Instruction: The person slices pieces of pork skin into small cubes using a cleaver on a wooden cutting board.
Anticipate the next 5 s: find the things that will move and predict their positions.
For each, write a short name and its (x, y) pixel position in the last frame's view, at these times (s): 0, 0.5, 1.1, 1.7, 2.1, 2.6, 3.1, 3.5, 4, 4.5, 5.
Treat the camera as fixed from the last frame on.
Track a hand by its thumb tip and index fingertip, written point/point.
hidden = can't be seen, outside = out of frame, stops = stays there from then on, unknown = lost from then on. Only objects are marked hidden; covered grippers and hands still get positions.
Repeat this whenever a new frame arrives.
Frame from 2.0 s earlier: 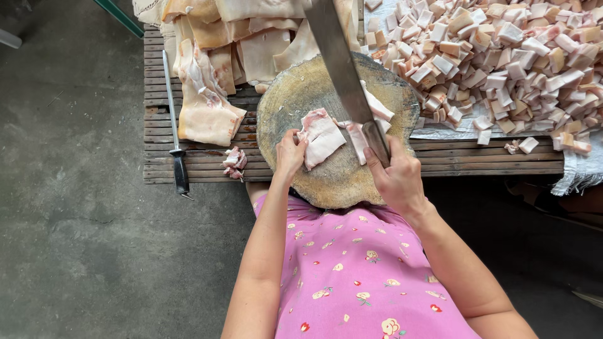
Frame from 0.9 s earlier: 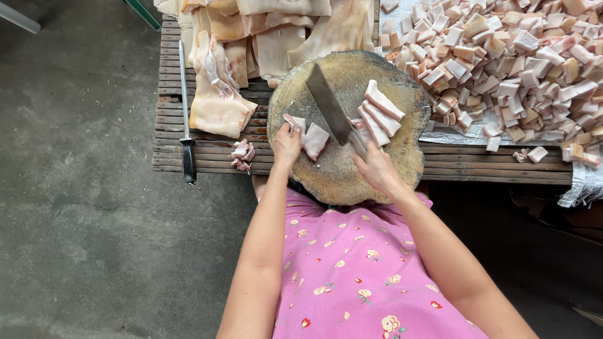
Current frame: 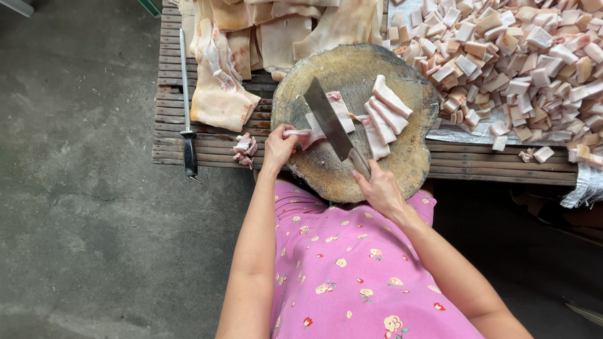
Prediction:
steel cleaver: (334, 125) (311, 126) (349, 127) (331, 106) (315, 100) (325, 118) (308, 120) (333, 141) (413, 99) (383, 125) (422, 125)
pork skin slab with pink edge: (315, 130) (306, 139) (320, 125) (327, 140) (325, 140) (313, 130) (312, 136) (306, 138) (330, 146) hidden hidden
pale pork skin strip: (388, 115) (388, 115) (388, 115) (388, 115) (388, 115) (388, 115) (388, 115) (388, 115) (388, 115) (363, 121) (358, 127)
pork skin strip with ragged pink end: (341, 111) (341, 111) (358, 108) (359, 105) (359, 105) (359, 105) (359, 105) (359, 105) (359, 105) hidden hidden
thick pork skin strip: (380, 123) (380, 123) (380, 123) (380, 123) (380, 123) (380, 123) (380, 123) (380, 123) (380, 123) (357, 128) (349, 134)
tapered pork skin strip with red stamp: (391, 97) (391, 97) (391, 97) (391, 97) (391, 97) (391, 97) (391, 97) (391, 97) (391, 97) (381, 96) (449, 72)
rectangular pork skin strip: (376, 140) (376, 140) (376, 140) (376, 140) (376, 140) (376, 140) (376, 140) (376, 140) (376, 140) (374, 144) (389, 143)
white square pork skin piece: hidden (348, 120) (348, 120) (348, 120) (348, 120) (348, 120) (348, 120) (348, 120) (349, 119) (363, 109) (363, 109)
left hand: (293, 135)/(294, 131) (293, 139)/(293, 136) (312, 131)/(310, 123) (330, 148)/(322, 154) (332, 148)/(323, 153) (300, 131)/(299, 131) (302, 137)/(300, 136) (300, 136)/(296, 131) (345, 139)/(326, 117) (316, 136)/(318, 130) (366, 71)/(359, 50)
right hand: (353, 174)/(361, 169) (334, 168)/(346, 162) (368, 174)/(380, 168) (349, 165)/(361, 158) (335, 146)/(349, 142) (351, 166)/(362, 156) (335, 166)/(346, 161) (358, 185)/(365, 183) (414, 159)/(421, 161) (390, 181)/(400, 179) (415, 178)/(424, 179)

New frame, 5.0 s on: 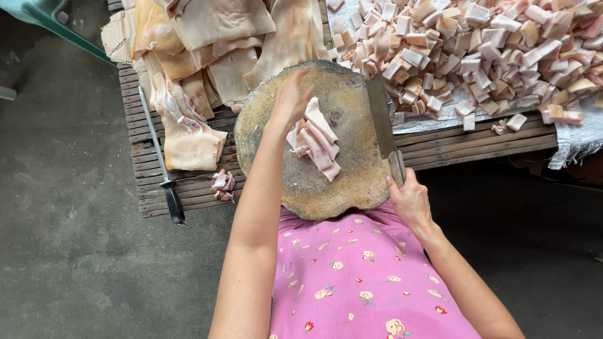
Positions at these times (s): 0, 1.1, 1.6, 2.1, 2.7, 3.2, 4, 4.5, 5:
steel cleaver: (383, 124) (385, 126) (361, 66) (361, 99) (352, 106) (334, 118) (398, 111) (392, 111) (393, 109)
pale pork skin strip: (322, 140) (347, 116) (342, 118) (340, 120) (336, 126) (333, 129) hidden hidden hidden
thick pork skin strip: (316, 149) (316, 149) (316, 149) (316, 149) (316, 149) (316, 149) (316, 149) (309, 150) (302, 152)
left hand: (315, 87)/(304, 68) (336, 129)/(328, 118) (327, 125)/(321, 121) (327, 126)/(326, 121) (326, 127)/(322, 125) (324, 130)/(322, 127) (367, 129)/(366, 123) (344, 35)/(341, 22) (288, 146)/(287, 139)
right hand: (388, 177)/(399, 175) (391, 180)/(401, 180) (371, 148)/(384, 141) (376, 152)/(387, 150) (367, 154)/(378, 150) (354, 165)/(366, 161) (396, 163)/(403, 167) stops

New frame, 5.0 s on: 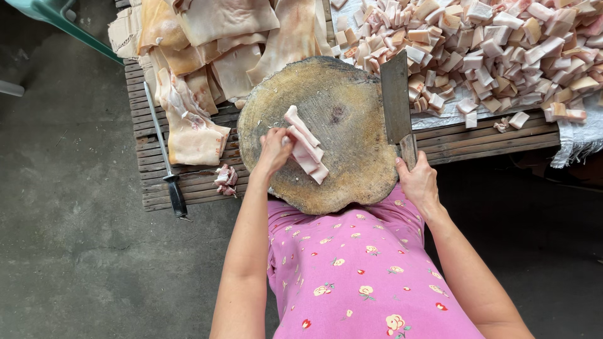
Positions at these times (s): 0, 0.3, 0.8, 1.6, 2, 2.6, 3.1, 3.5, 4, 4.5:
steel cleaver: (398, 105) (398, 106) (398, 108) (359, 123) (333, 137) (402, 116) (371, 94) (374, 95) (360, 111) (346, 114)
pork skin strip with ragged pink end: hidden hidden (303, 145) (265, 145) (280, 134) (363, 116) (356, 121) (349, 122) (344, 122) (345, 125)
thick pork skin strip: (304, 145) (319, 129) stops
left hand: (292, 142)/(291, 134) (294, 128)/(293, 123) (313, 156)/(308, 153) (253, 138)/(258, 136) (265, 107)/(271, 104) (348, 131)/(336, 120) (339, 126)/(334, 123) stops
right hand: (397, 158)/(409, 160) (396, 159)/(408, 160) (396, 161)/(410, 160) (374, 176)/(384, 173) (357, 187)/(364, 185) (403, 169)/(411, 166) (380, 151)/(393, 145) (386, 150)/(396, 146) (375, 166)/(388, 158) (360, 157)/(374, 152)

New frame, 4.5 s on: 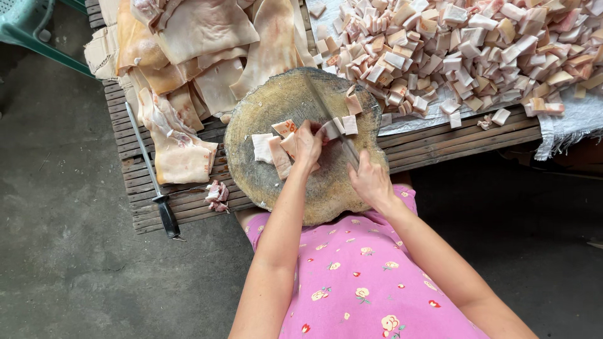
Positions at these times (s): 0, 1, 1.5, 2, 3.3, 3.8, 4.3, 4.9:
steel cleaver: (330, 120) (375, 112) (380, 109) (383, 110) (377, 115) (376, 119) (348, 77) (351, 79)
pork skin strip with ragged pink end: (331, 130) (344, 126) (355, 106) hidden hidden hidden hidden hidden
thick pork skin strip: (289, 145) (289, 145) (289, 145) (289, 145) (342, 121) (348, 120) (337, 124) (334, 125)
left hand: (322, 129)/(320, 128) (334, 133)/(331, 130) (356, 125)/(359, 94) (376, 53)/(388, 17) (323, 133)/(335, 125) (338, 128)/(331, 124) (320, 127)/(317, 122) (319, 127)/(317, 126)
right hand: (348, 161)/(361, 155) (383, 162)/(394, 160) (385, 161)/(395, 162) (385, 160)/(395, 159) (384, 167)/(397, 162) (385, 173)/(396, 162) (366, 153)/(377, 144) (371, 149)/(380, 144)

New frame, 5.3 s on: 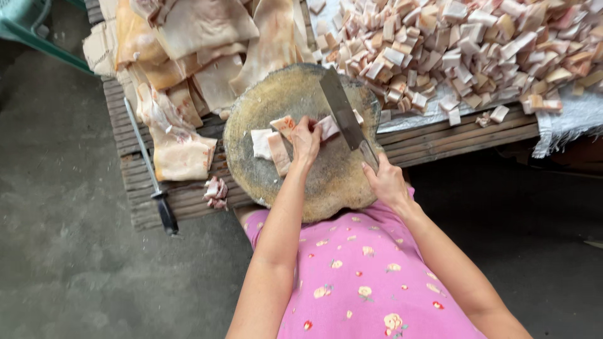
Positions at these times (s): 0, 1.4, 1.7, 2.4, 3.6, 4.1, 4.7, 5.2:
steel cleaver: (345, 116) (384, 109) (382, 109) (380, 109) (384, 108) (375, 108) (368, 115) (368, 65)
thick pork skin strip: (327, 127) (350, 117) (344, 124) (339, 129) (433, 17) hidden hidden hidden
tapered pork skin strip with red stamp: (285, 127) (285, 127) (285, 127) (285, 127) (285, 127) (297, 136) (340, 115) (337, 122)
left hand: (318, 126)/(317, 125) (354, 130)/(355, 108) (340, 132)/(341, 118) (338, 132)/(330, 135) (405, 31)/outside (287, 126)/(279, 114) (320, 134)/(332, 129) (324, 127)/(317, 127)
right hand: (364, 165)/(375, 162) (384, 162)/(394, 161) (383, 162)/(393, 162) (382, 163)/(393, 163) (384, 161)/(395, 160) (385, 158)/(394, 153) (380, 166)/(392, 157) (381, 144)/(393, 135)

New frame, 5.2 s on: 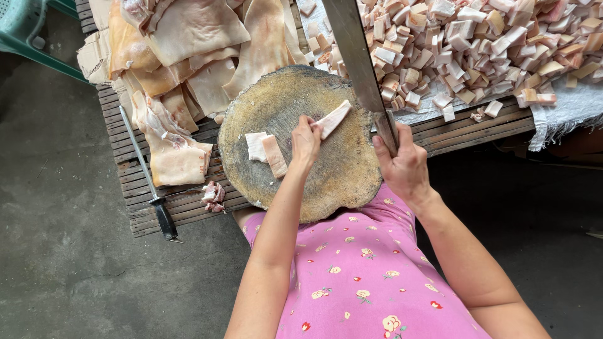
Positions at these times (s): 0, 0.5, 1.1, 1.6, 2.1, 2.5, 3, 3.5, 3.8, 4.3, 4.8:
steel cleaver: (360, 61) (339, 88) (337, 94) (325, 121) (379, 104) (418, 48) (382, 94) (360, 105) (355, 108) (330, 101) (325, 67)
tapered pork skin strip with red stamp: (332, 120) (324, 125) (320, 125) (313, 131) (335, 114) hidden hidden hidden hidden hidden hidden
rectangular pork skin strip: (274, 156) (274, 156) (274, 156) (274, 156) (274, 156) (274, 156) (277, 154) (296, 138) (326, 123) (323, 129) (320, 132)
left hand: (320, 125)/(313, 125) (314, 125)/(311, 121) (311, 124)/(313, 120) (307, 126)/(305, 123) (348, 127)/(340, 100) (358, 105)/(358, 93) (274, 114)/(270, 104) (299, 139)/(298, 132) (313, 133)/(318, 130) (310, 133)/(306, 131) (311, 133)/(309, 130)
right hand: (376, 141)/(388, 132) (364, 151)/(372, 143) (360, 155)/(369, 148) (348, 163)/(358, 162) (383, 154)/(384, 160) (415, 112)/(426, 112) (395, 152)/(403, 147) (376, 158)/(387, 153) (370, 157)/(380, 149) (352, 157)/(362, 147) (353, 152)/(364, 142)

